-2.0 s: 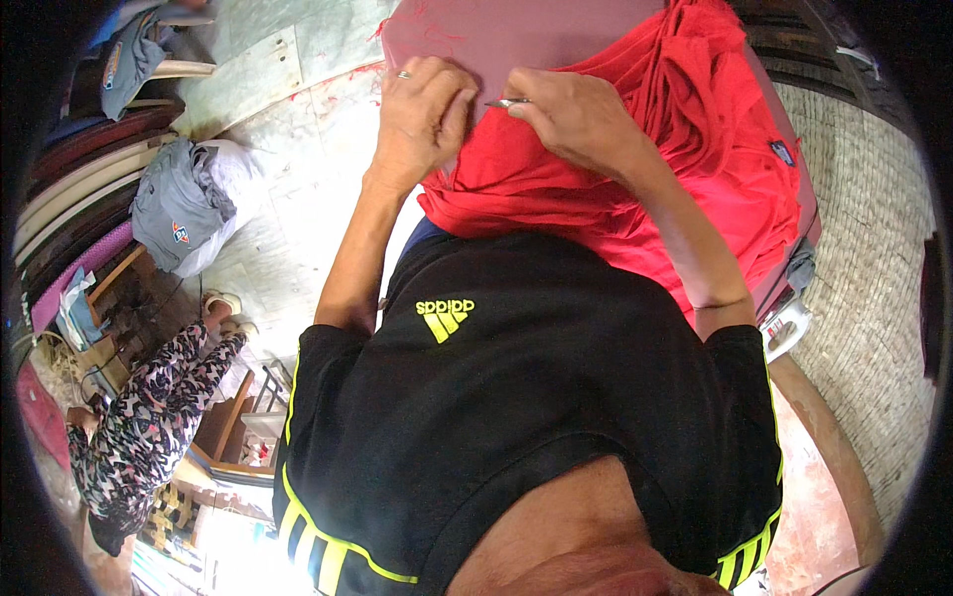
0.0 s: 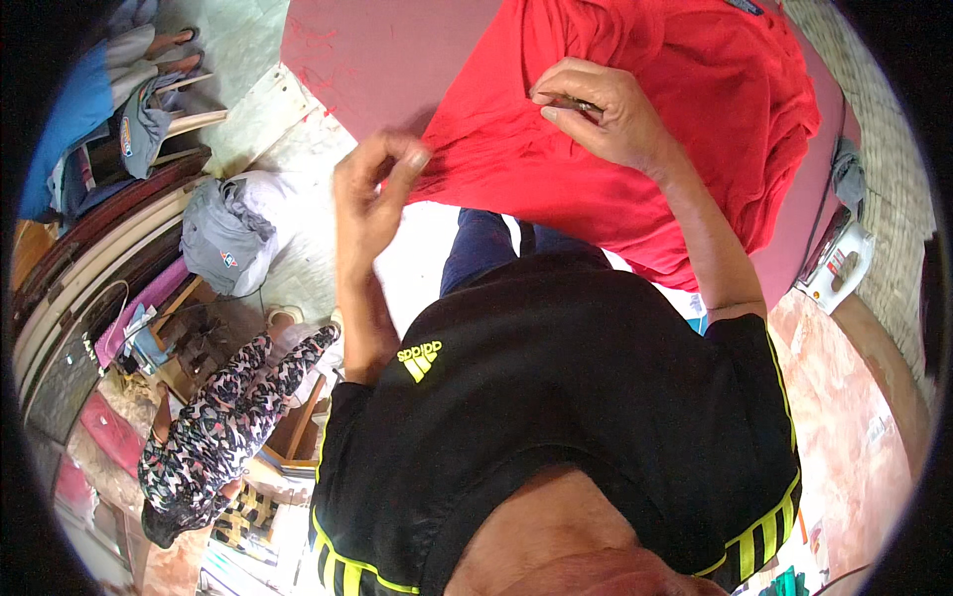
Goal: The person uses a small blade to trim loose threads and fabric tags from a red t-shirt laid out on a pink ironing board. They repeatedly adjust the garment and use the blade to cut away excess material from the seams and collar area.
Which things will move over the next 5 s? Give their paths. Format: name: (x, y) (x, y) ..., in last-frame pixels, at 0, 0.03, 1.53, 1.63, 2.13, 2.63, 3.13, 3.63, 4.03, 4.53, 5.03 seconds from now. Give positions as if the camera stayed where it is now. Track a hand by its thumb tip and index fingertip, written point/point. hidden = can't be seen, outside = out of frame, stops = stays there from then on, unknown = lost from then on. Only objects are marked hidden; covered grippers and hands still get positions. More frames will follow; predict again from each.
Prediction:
small metal thread snips: (575, 104) (577, 104) (464, 53) (466, 49) (457, 56) (443, 55) (489, 49) (490, 62) (483, 67) (499, 72) (508, 84)
red t-shirt: (637, 127) (639, 127) (586, 79) (587, 80) (573, 75) (563, 73) (590, 81) (602, 81) (600, 87) (613, 83) (610, 83)
left hand: (425, 151)/(422, 155) (409, 167)/(406, 172) (425, 59)/(422, 55) (415, 56)/(412, 56) (426, 69)/(415, 55) (423, 65)/(412, 48) (448, 72)/(451, 54) (450, 66)/(454, 57) (458, 63)/(463, 55) (460, 57)/(457, 56) (428, 58)/(445, 30)
right hand: (545, 111)/(541, 98) (546, 110)/(542, 98) (455, 69)/(465, 43) (462, 66)/(469, 42) (462, 62)/(471, 56) (460, 58)/(459, 52) (493, 56)/(497, 44) (498, 74)/(505, 59) (491, 75)/(497, 60) (503, 82)/(506, 67) (501, 88)/(502, 68)

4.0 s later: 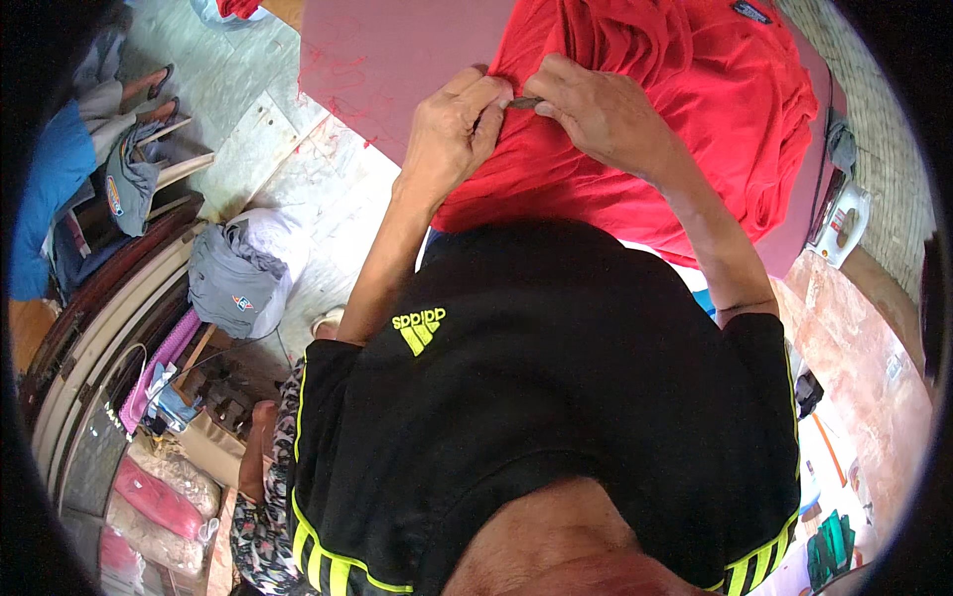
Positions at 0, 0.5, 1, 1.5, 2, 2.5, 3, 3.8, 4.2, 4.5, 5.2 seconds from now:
small metal thread snips: (527, 103) (545, 109) (554, 120) (569, 74) (559, 65) (558, 77) (545, 80) (592, 108) (603, 110) stops
red t-shirt: (640, 119) (644, 111) (645, 114) (656, 100) (653, 107) (650, 97) (648, 108) (660, 123) (661, 134) (654, 131) (637, 104)
left hand: (500, 100)/(505, 91) (499, 92)/(493, 91) (475, 98)/(495, 69) (525, 96)/(526, 82) (528, 89)/(531, 78) (521, 92)/(524, 85) (528, 94)/(531, 84) (525, 159)/(519, 149) (550, 165)/(535, 166) (559, 187)/(544, 186) (295, 116)/(274, 108)
right hand: (537, 111)/(540, 96) (551, 119)/(551, 103) (547, 123)/(546, 104) (538, 78)/(546, 85) (563, 72)/(555, 64) (564, 84)/(560, 70) (558, 84)/(550, 71) (570, 123)/(575, 120) (575, 120)/(582, 120) (577, 117)/(585, 115) (579, 118)/(599, 120)

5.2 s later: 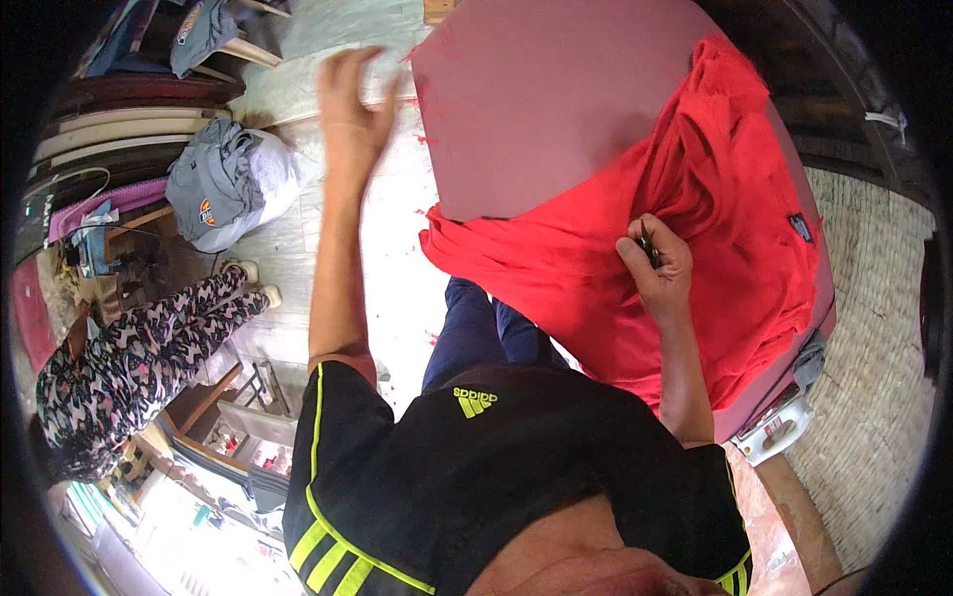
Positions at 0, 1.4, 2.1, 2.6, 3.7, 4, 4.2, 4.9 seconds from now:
small metal thread snips: (648, 246) (634, 227) (648, 234) (651, 233) (647, 239) (653, 235) (657, 231) (652, 222)
red t-shirt: (673, 253) (650, 226) (652, 241) (653, 246) (654, 247) (651, 256) (650, 259) (643, 260)
left hand: (396, 74)/(387, 53) (401, 37)/(389, 32) (375, 85)/(367, 82) (430, 122)/(422, 134) (402, 15)/(410, 11) (406, 152)/(412, 145) (435, 185)/(441, 196) (368, 181)/(371, 170)
right hand: (618, 239)/(633, 250) (601, 222)/(619, 237) (615, 225)/(627, 237) (620, 227)/(632, 235) (615, 232)/(627, 245) (623, 232)/(629, 235) (625, 229)/(629, 229) (623, 215)/(626, 215)

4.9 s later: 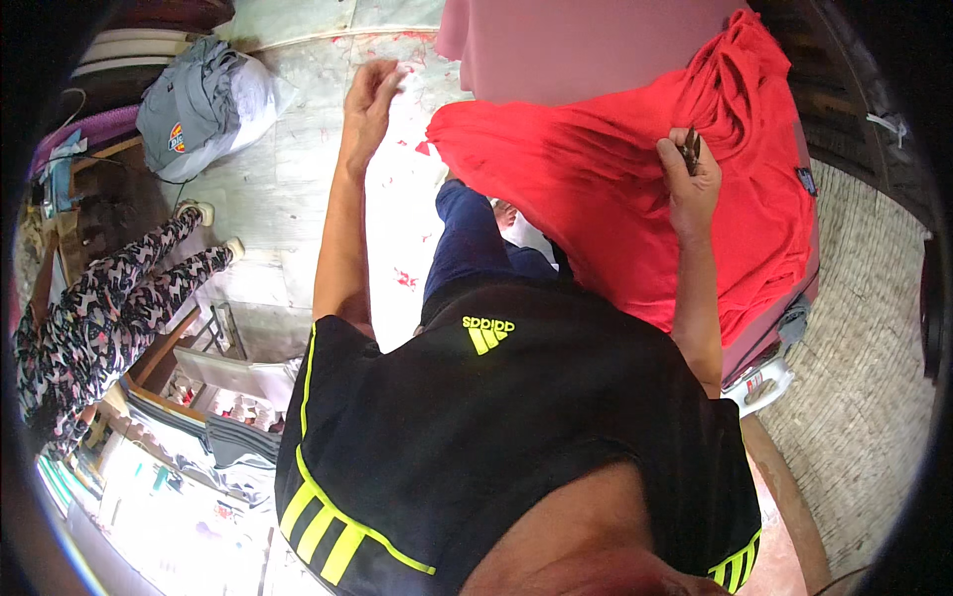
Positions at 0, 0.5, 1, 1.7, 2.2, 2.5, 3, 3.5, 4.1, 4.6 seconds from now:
small metal thread snips: (689, 150) (680, 147) (672, 151) (630, 180) (640, 169) (677, 174) (632, 152) (644, 157) (642, 159) (656, 166)
red t-shirt: (677, 185) (684, 202) (702, 222) (697, 227) (703, 238) (703, 231) (700, 221) (705, 217) (702, 212) (699, 212)
left hand: (396, 73)/(400, 65) (435, 68)/(440, 64) (656, 145)/(678, 124) (613, 115)/(618, 110) (630, 143)/(633, 136) (618, 137)/(623, 129) (614, 132)/(620, 122) (621, 111)/(626, 107) (572, 52)/(594, 28) (520, 32)/(517, 12)
right hand: (662, 140)/(665, 141) (648, 145)/(656, 121) (644, 140)/(647, 115) (637, 181)/(645, 171) (644, 169)/(652, 154) (662, 155)/(665, 145) (624, 150)/(642, 136) (632, 148)/(641, 139) (626, 150)/(638, 144) (628, 152)/(642, 137)

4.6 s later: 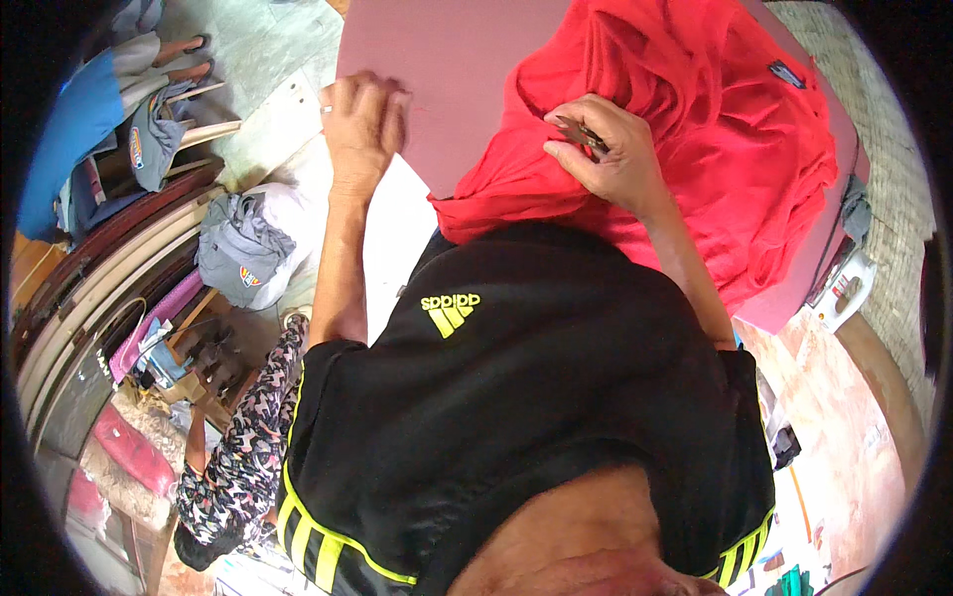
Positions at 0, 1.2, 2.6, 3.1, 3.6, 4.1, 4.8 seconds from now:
small metal thread snips: (585, 136) (589, 101) (624, 135) (629, 133) (628, 136) (617, 144) (616, 145)
red t-shirt: (658, 155) (667, 169) (669, 185) (674, 174) (680, 171) (676, 183) (680, 172)
left hand: (403, 97)/(388, 85) (560, 127)/(556, 114) (532, 186)/(522, 183) (558, 164)/(547, 153) (579, 150)/(566, 137) (584, 151)/(579, 143) (555, 136)/(561, 111)
right hand: (549, 141)/(554, 117) (593, 116)/(593, 96) (593, 146)/(593, 114) (595, 147)/(595, 117) (612, 143)/(605, 112) (619, 153)/(611, 138) (602, 151)/(601, 127)

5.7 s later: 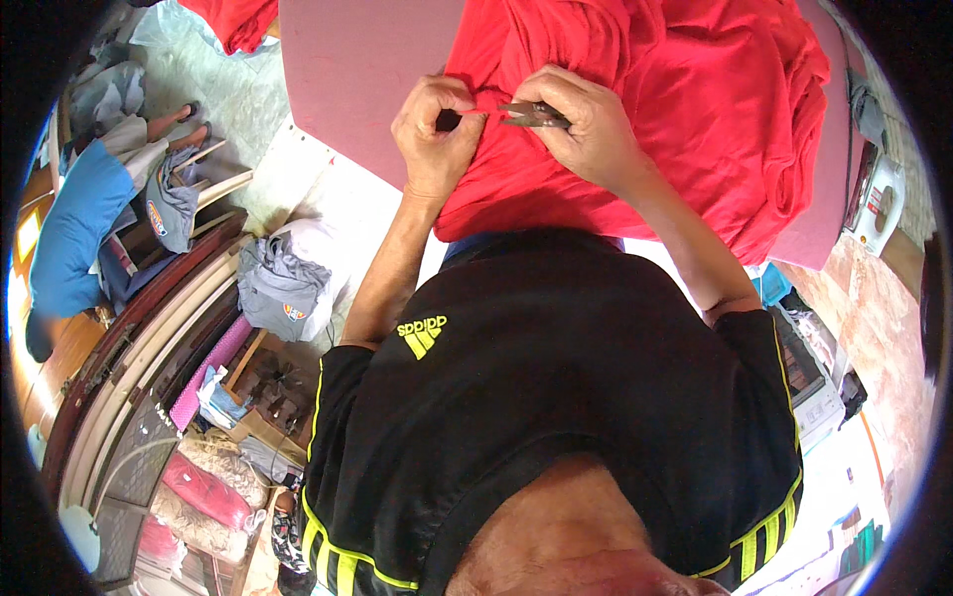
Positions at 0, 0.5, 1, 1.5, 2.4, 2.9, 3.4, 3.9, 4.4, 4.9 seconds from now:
small metal thread snips: (535, 115) (513, 108) (538, 84) (548, 108) (520, 101) (594, 68) (708, 143) (614, 126) (605, 154) (697, 116)
red t-shirt: (633, 104) (633, 109) (633, 111) (635, 115) (628, 112) (625, 116) (640, 127) (646, 142) (652, 150) (656, 90)
left hand: (477, 106)/(465, 105) (489, 106)/(472, 108) (484, 104)/(460, 112) (486, 111)/(470, 109) (492, 114)/(475, 124) (490, 118)/(483, 109) (535, 128)/(518, 108) (548, 148)/(507, 109) (525, 140)/(491, 105) (587, 158)/(511, 103)
right hand: (517, 116)/(515, 100) (505, 116)/(503, 101) (513, 93)/(513, 83) (520, 119)/(522, 101) (511, 110)/(518, 103) (563, 63)/(547, 71) (679, 138)/(663, 133) (590, 147)/(600, 135) (591, 175)/(594, 151) (682, 109)/(664, 87)

